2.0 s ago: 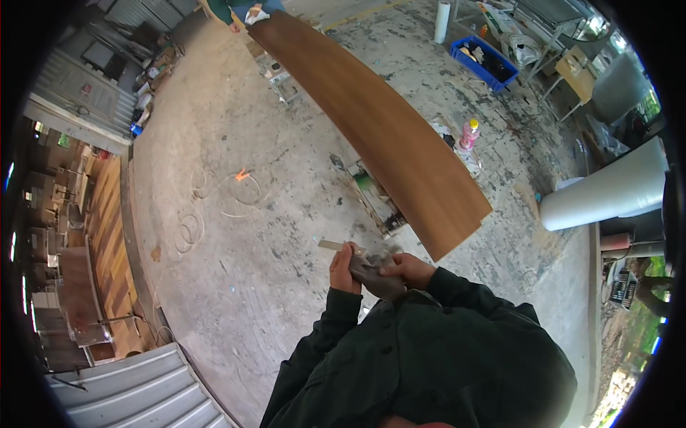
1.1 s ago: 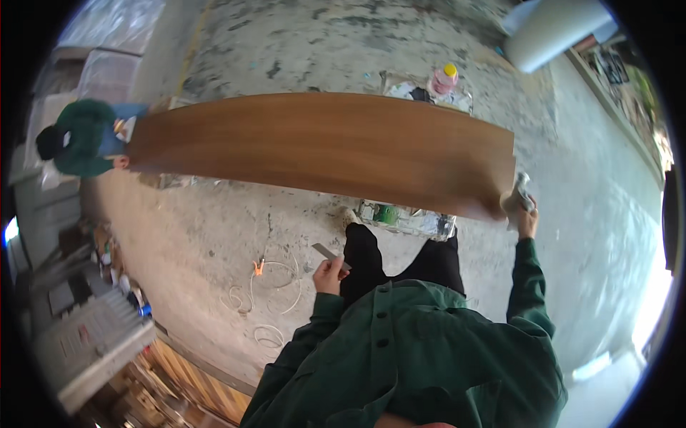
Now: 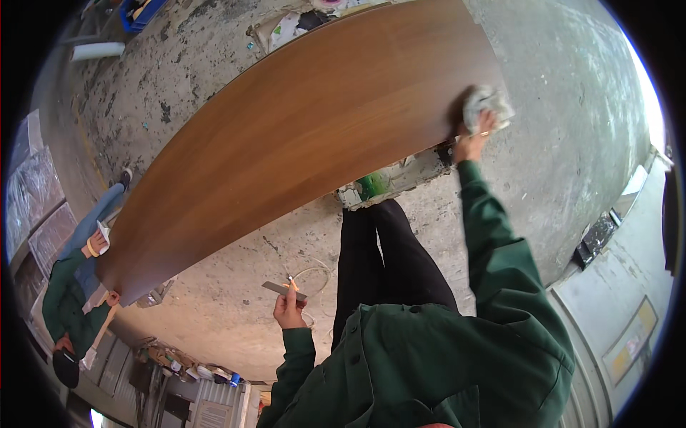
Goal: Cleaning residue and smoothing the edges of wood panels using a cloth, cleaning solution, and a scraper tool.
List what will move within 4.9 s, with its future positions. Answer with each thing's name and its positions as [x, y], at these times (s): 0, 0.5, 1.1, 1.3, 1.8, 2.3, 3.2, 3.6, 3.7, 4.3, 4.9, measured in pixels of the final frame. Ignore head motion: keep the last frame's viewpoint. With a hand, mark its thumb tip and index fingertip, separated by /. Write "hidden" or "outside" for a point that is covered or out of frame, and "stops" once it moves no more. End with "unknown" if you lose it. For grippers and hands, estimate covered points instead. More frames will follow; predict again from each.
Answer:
grey-white cleaning cloth: [487, 108] [391, 142] [368, 91] [466, 18] [336, 98] [456, 20] [494, 164] [503, 188] [496, 182] [505, 196] [406, 183]
flat metal scraper blade: [283, 291] [277, 282] [284, 265] [284, 273] [293, 267] [300, 282] [293, 266] [416, 139] [439, 117] [438, 110] [438, 110]
pink-labelled plastic bottle with yellow cap: outside outside outside outside outside outside outside outside outside outside [346, 131]
left hand: [290, 288]/[294, 292] [282, 279]/[285, 287] [288, 266]/[291, 275] [289, 273]/[292, 281] [297, 268]/[301, 277] [302, 281]/[307, 287] [291, 260]/[289, 273] [408, 154]/[390, 160] [435, 129]/[418, 133] [354, 7]/outside [326, 172]/[334, 103]
right hand: [466, 128]/[485, 110] [380, 170]/[378, 139] [352, 122]/[338, 96] [431, 17]/outside [322, 134]/[303, 110] [414, 13]/outside [522, 170]/[518, 170] [526, 189]/[523, 185] [521, 188]/[518, 183] [524, 206]/[517, 196] [447, 193]/[426, 170]

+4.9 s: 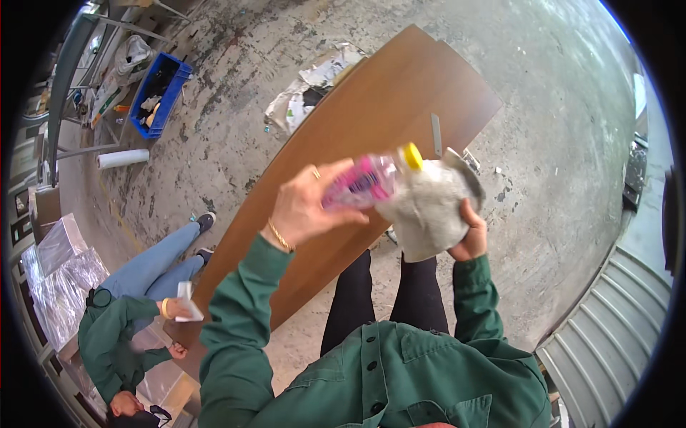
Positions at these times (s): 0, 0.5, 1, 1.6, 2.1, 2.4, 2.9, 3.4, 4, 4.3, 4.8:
grey-white cleaning cloth: [432, 205] [387, 246] [392, 251] [415, 189] [289, 293] [403, 159] [273, 309] [293, 178] [368, 163] [324, 247] [360, 231]
pink-labelled plastic bottle with yellow cap: [367, 181] [318, 277] [328, 288] [237, 303] [237, 330] [236, 342] [234, 352] [241, 356] [233, 316] [226, 287] [220, 299]
left hand: [363, 217]/[350, 163] [311, 295]/[289, 275] [321, 303]/[301, 287] [250, 299]/[231, 290] [247, 329]/[231, 321] [251, 342]/[233, 332] [249, 352]/[227, 342] [254, 356]/[235, 348] [251, 310]/[230, 303] [249, 275]/[235, 269] [259, 329]/[240, 322]
right hand: [467, 200]/[444, 189] [409, 243]/[385, 234] [413, 244]/[386, 238] [407, 210]/[404, 184] [287, 322]/[269, 310] [378, 164]/[391, 141] [275, 337]/[256, 325] [274, 191]/[267, 172] [349, 175]/[346, 156] [328, 269]/[319, 250] [364, 245]/[357, 232]

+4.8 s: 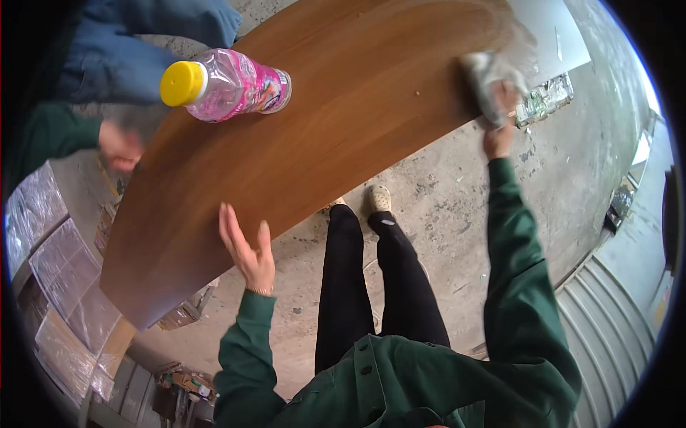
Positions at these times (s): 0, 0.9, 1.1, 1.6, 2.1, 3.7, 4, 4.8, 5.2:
grey-white cleaning cloth: [494, 86] [274, 223] [224, 258] [164, 297] [237, 182] [144, 309] [158, 305] [345, 165] [448, 87]
left hand: [264, 222]/[230, 203] [242, 281]/[217, 273] [212, 301]/[192, 294] [196, 344]/[191, 340] [242, 355]/[242, 351] [213, 352]/[220, 345] [217, 348]/[224, 342] [249, 308]/[257, 302] [300, 275]/[313, 258]
right hand: [490, 107]/[491, 85] [281, 248]/[273, 225] [242, 276]/[219, 268] [179, 313]/[161, 310] [240, 196]/[237, 172] [153, 328]/[145, 327] [168, 322]/[158, 319] [348, 192]/[337, 178] [442, 114]/[446, 96]

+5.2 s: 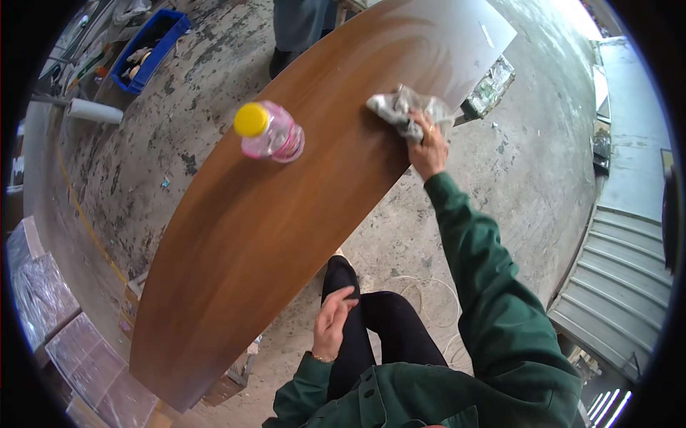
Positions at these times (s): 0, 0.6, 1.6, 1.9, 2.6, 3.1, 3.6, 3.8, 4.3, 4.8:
grey-white cleaning cloth: [409, 111] [409, 168] [434, 72] [435, 74] [434, 74] [435, 74] [437, 73] [437, 72] [440, 69] [330, 218]
flat metal scraper blade: [487, 35] [487, 35] [514, 47] [507, 36] [503, 35] [501, 37] [500, 37] [498, 39] [485, 53] [456, 87]
left hand: [341, 304]/[347, 289] [413, 163]/[402, 163] [444, 79]/[442, 63] [444, 84]/[441, 66] [443, 84]/[440, 65] [444, 84]/[441, 64] [444, 82]/[442, 63] [446, 79]/[444, 62] [449, 76]/[446, 60] [341, 225]/[331, 212]
right hand: [412, 134]/[410, 119] [473, 79]/[468, 85] [513, 51]/[511, 50] [511, 41]/[507, 34] [509, 40]/[503, 33] [508, 45]/[502, 35] [507, 46]/[501, 36] [504, 48]/[499, 38] [492, 61]/[486, 51] [465, 100]/[457, 86]

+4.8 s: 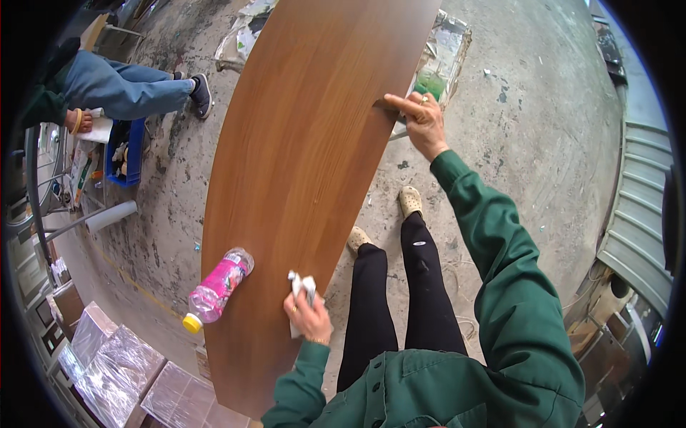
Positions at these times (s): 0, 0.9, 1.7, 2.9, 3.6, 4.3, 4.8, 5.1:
grey-white cleaning cloth: [302, 294] [253, 348] [254, 362] [244, 397] [258, 424] outside stops
flat metal scraper blade: [385, 105] [343, 194] [293, 337] [276, 381] [275, 392] [266, 416] [265, 419] [279, 423]
left hand: [313, 296]/[301, 289] [256, 343]/[248, 342] [256, 362]/[249, 359] [243, 394]/[239, 393] [245, 421]/[252, 416] [254, 423]/[265, 421] stops
right hand: [406, 111]/[387, 100] [365, 199]/[346, 191] [311, 339]/[293, 339] [290, 382]/[276, 383] [285, 395]/[275, 394] [275, 417]/[265, 416] [275, 420]/[266, 418] [287, 424]/[280, 422]

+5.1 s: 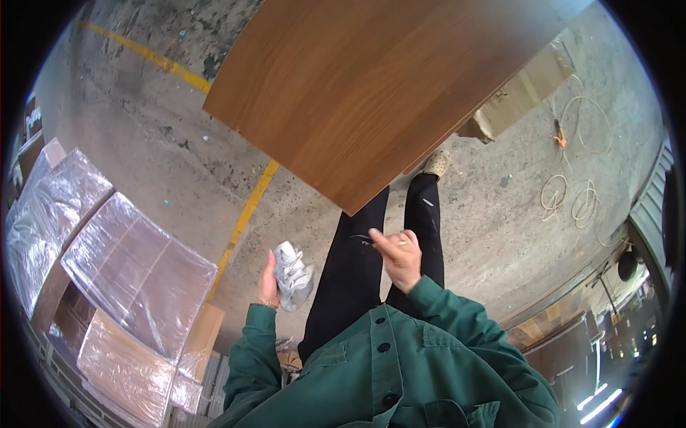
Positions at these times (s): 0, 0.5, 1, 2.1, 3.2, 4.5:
grey-white cleaning cloth: [293, 275] [300, 273] [330, 268] [331, 246] [337, 213] hidden
flat metal scraper blade: [363, 239] [556, 110] [557, 31] [593, 168] [519, 115] hidden
left hand: [269, 252]/[291, 250] [277, 247]/[299, 245] [300, 242]/[324, 239] [304, 200]/[300, 217] [325, 161]/[323, 172] [291, 141]/[313, 181]
right hand: [386, 246]/[376, 232] [552, 107]/[546, 100] [545, 26]/[546, 35] [595, 164]/[590, 165] [515, 110]/[505, 114] [469, 82]/[471, 90]

